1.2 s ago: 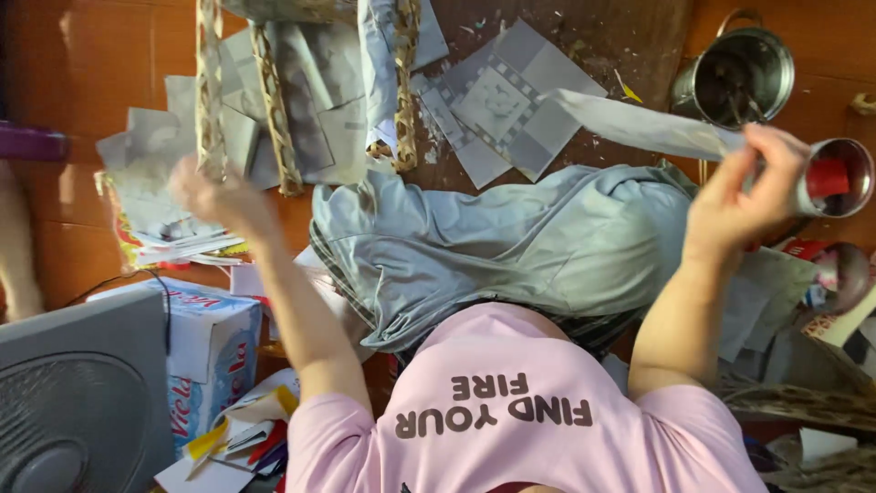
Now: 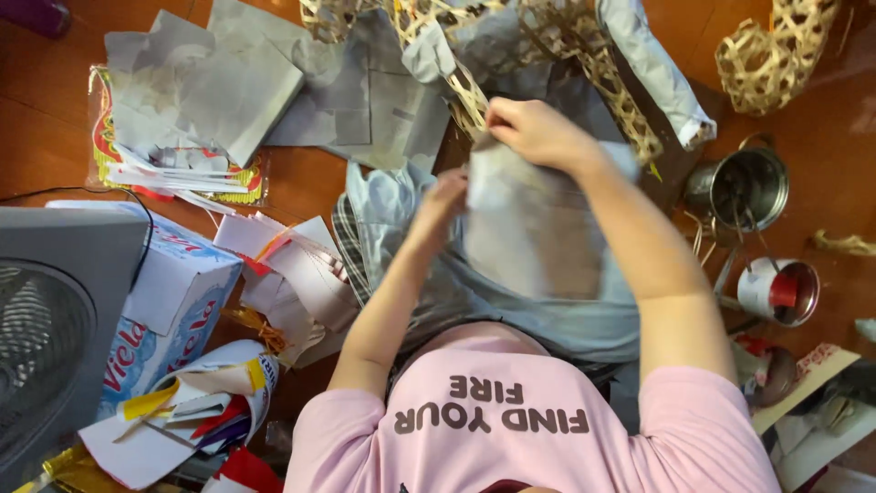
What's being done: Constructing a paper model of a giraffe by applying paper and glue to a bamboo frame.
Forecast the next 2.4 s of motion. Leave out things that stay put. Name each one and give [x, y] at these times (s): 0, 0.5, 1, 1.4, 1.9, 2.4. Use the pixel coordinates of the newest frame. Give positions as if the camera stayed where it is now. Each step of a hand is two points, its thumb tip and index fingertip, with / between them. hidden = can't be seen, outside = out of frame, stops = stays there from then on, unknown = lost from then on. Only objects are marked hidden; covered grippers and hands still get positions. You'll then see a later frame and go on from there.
grey paper sheet: [534, 222] [492, 148] [503, 140] [481, 169] [483, 172] [492, 158]
partly papered bamboo giraffe frame: [506, 34] [506, 34] [506, 34] [493, 41] [498, 44] [517, 56]
left hand: [461, 183]/[466, 173] [451, 91]/[446, 82] [462, 109]/[454, 72] [462, 105]/[455, 66] [478, 108]/[445, 92] [484, 112]/[447, 90]
right hand: [490, 131]/[490, 126] [440, 58]/[446, 51] [456, 141]/[464, 97] [458, 139]/[459, 112] [466, 127]/[471, 114] [513, 198]/[513, 203]

